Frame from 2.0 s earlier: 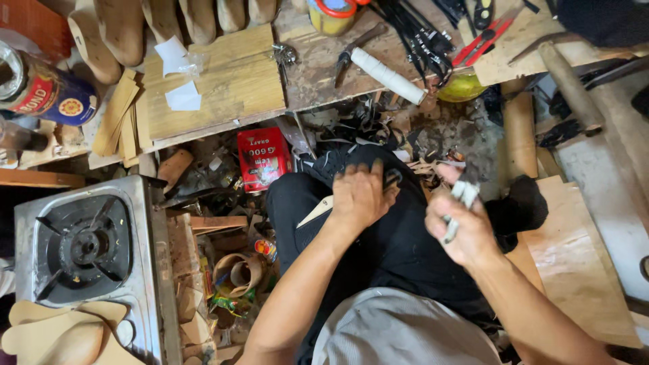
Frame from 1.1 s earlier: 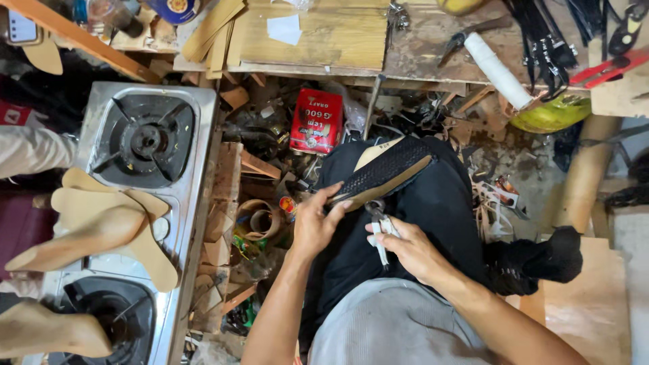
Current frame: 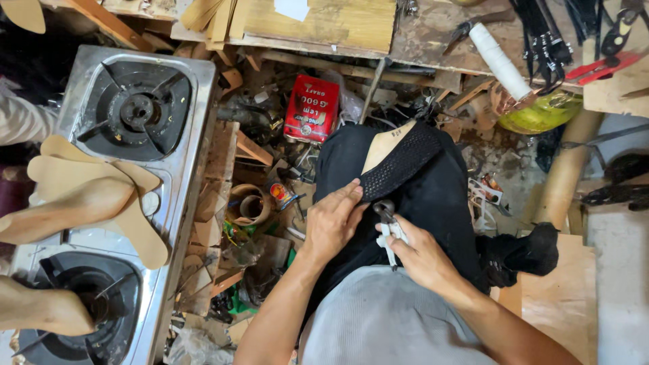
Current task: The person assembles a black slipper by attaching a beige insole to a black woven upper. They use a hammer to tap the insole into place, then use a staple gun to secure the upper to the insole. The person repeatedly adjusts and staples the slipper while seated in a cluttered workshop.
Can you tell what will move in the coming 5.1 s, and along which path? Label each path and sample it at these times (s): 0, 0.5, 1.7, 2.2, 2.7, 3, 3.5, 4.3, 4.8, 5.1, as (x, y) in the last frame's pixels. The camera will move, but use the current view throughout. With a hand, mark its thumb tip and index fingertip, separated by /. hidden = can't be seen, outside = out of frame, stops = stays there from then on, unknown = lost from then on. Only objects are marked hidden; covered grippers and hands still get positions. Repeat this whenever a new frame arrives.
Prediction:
black woven slipper on wooden last: (398, 162) (407, 173) (395, 159) (396, 159) (395, 156) (398, 151) (398, 149) (423, 180) (373, 172) (373, 165)
pincers with white-wrapped handles: (389, 229) (401, 246) (379, 214) (378, 214) (390, 205) (391, 201) (389, 195) (489, 181) (469, 196) (466, 212)
left hand: (362, 207)/(359, 191) (371, 221)/(375, 208) (358, 196)/(353, 182) (363, 188)/(362, 170) (361, 186)/(360, 166) (369, 179)/(362, 165) (359, 179)/(358, 161) (357, 198)/(360, 166) (349, 160)/(364, 154) (347, 156)/(353, 145)
right hand: (392, 238)/(385, 219) (404, 253)/(397, 234) (376, 215)/(378, 201) (381, 222)/(381, 209) (390, 210)/(388, 193) (396, 209)/(397, 199) (386, 200)/(390, 198) (472, 182)/(473, 162) (445, 188)/(444, 179) (427, 204)/(456, 187)

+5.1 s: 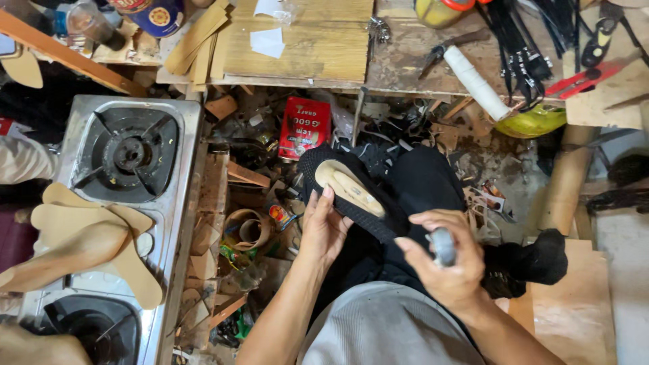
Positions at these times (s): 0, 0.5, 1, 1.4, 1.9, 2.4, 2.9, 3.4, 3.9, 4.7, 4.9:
black woven slipper on wooden last: (355, 195) (344, 198) (342, 204) (334, 197) (338, 194) (337, 194) (338, 197) (337, 198) (335, 199) (362, 207) (380, 215)
pincers with white-wrapped handles: (442, 246) (432, 266) (435, 290) (431, 273) (432, 269) (430, 268) (422, 272) (418, 273) (404, 274) (430, 239) (451, 232)
left hand: (327, 189)/(334, 175) (331, 203)/(334, 184) (325, 214)/(329, 181) (332, 214)/(317, 176) (331, 208)/(320, 176) (325, 204)/(320, 175) (322, 204)/(323, 176) (321, 205)/(323, 176) (318, 205)/(324, 177) (357, 198)/(351, 165) (386, 208)/(376, 177)
right hand: (405, 238)/(429, 222) (396, 245)/(417, 235) (392, 268)/(414, 256) (396, 251)/(414, 242) (400, 247)/(416, 239) (397, 250)/(413, 240) (394, 254)/(408, 245) (393, 256)/(405, 245) (381, 258)/(396, 242) (418, 234)/(411, 231) (437, 241)/(431, 236)

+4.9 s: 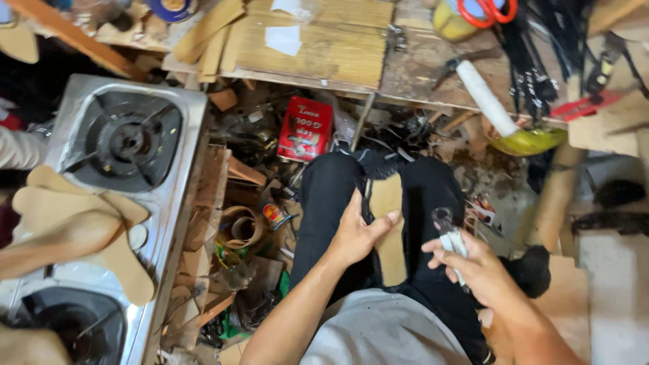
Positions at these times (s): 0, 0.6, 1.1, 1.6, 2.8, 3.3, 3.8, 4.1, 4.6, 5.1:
black woven slipper on wooden last: (386, 223) (410, 242) (408, 243) (412, 243) (410, 244) (416, 249) (417, 249) (417, 249) (420, 253) (414, 251)
pincers with white-wrapped handles: (452, 244) (446, 224) (437, 220) (459, 230) (446, 224) (458, 220) (465, 228) (457, 225) (464, 229) (449, 233)
left hand: (394, 217)/(384, 185) (426, 220)/(409, 192) (422, 224)/(412, 188) (421, 218)/(415, 188) (424, 204)/(424, 183) (431, 217)/(425, 188) (435, 211)/(429, 186) (430, 212)/(432, 186) (438, 207)/(436, 186) (433, 205)/(433, 185)
right hand: (438, 253)/(431, 247) (454, 238)/(434, 209) (453, 236)/(433, 204) (451, 239)/(444, 227) (453, 240)/(447, 206) (469, 242)/(458, 206) (460, 241)/(456, 208) (460, 244)/(457, 207) (460, 246)/(461, 208) (443, 245)/(454, 212)

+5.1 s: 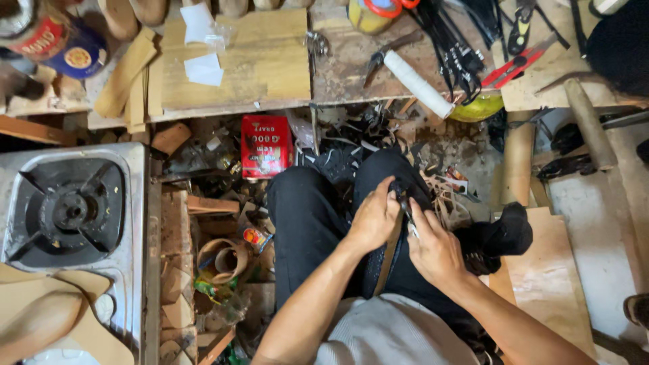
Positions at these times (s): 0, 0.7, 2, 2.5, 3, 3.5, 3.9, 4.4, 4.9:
black woven slipper on wooden last: (385, 245) (385, 244) (389, 250) (381, 248) (369, 242) (359, 187) (357, 231) (361, 236) (362, 235)
pincers with white-wrapped handles: (411, 222) (413, 223) (424, 231) (407, 228) (406, 248) (405, 268) (405, 285) stops
hammer with white-wrapped handle: (412, 79) (412, 79) (412, 79) (412, 79) (412, 79) (393, 60) (417, 81) (408, 192) (445, 216)
left hand: (393, 196)/(390, 176) (394, 197)/(391, 177) (397, 209)/(398, 187) (384, 207)/(385, 189) (364, 193)/(366, 189) (352, 170)/(355, 172) (334, 158)/(366, 166) (330, 166)/(368, 170) (323, 163)/(369, 168)
right hand: (411, 233)/(413, 199) (413, 233)/(414, 200) (425, 244)/(423, 209) (412, 247)/(407, 208) (407, 264)/(399, 238) (390, 76)/(394, 43) (407, 87)/(419, 54) (405, 208)/(404, 200) (390, 215)/(392, 215)

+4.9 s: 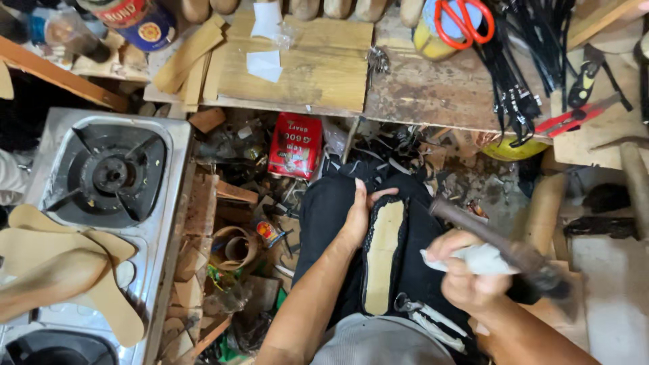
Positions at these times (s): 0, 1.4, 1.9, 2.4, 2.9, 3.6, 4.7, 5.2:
black woven slipper on wooden last: (383, 255) (379, 218) (401, 198) (377, 252) (391, 272) (428, 284) (369, 241) (365, 248)
pincers with white-wrapped handles: (430, 320) hidden hidden hidden (506, 315) (475, 311) (404, 246) (393, 265)
hammer with white-wrapped handle: (482, 259) (462, 105) stops
left hand: (358, 177)/(402, 190) (386, 201)/(380, 195) (400, 217)/(396, 205) (386, 227)/(383, 203) (404, 256)/(402, 227) (427, 287)/(425, 250) (354, 238)/(355, 202) (370, 238)/(372, 220)
right hand: (425, 245)/(425, 245) (409, 190)/(411, 172) unknown

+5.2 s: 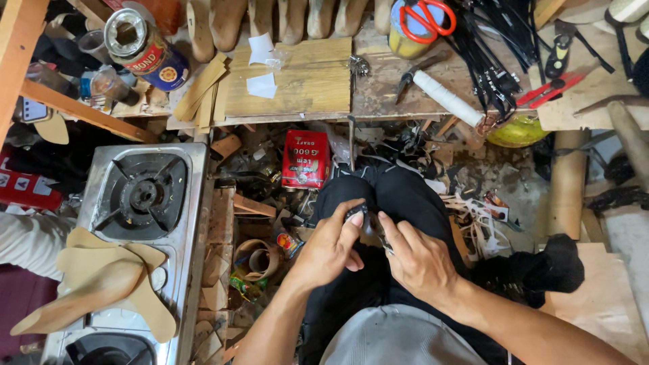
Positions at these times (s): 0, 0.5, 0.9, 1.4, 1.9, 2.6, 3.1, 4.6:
black woven slipper on wooden last: (359, 228) (379, 237) (368, 241) (366, 248) (368, 247) (368, 254) (368, 249) (369, 248)
pincers with white-wrapped handles: (384, 238) (415, 243) (391, 249) (397, 258) (399, 259) (403, 275) (396, 293) (388, 278)
left hand: (359, 216)/(364, 203) (384, 241)/(375, 211) (363, 230)/(366, 212) (362, 246)/(363, 221) (369, 249)/(368, 222) (368, 263)/(365, 233) (355, 264)/(354, 237) (359, 260)/(357, 234)
right hand: (393, 249)/(384, 214) (438, 263)/(405, 226) (398, 260)/(385, 224) (407, 272)/(387, 235) (414, 273)/(392, 238) (408, 289)/(390, 258) (394, 300)/(383, 296) (388, 287)/(387, 275)

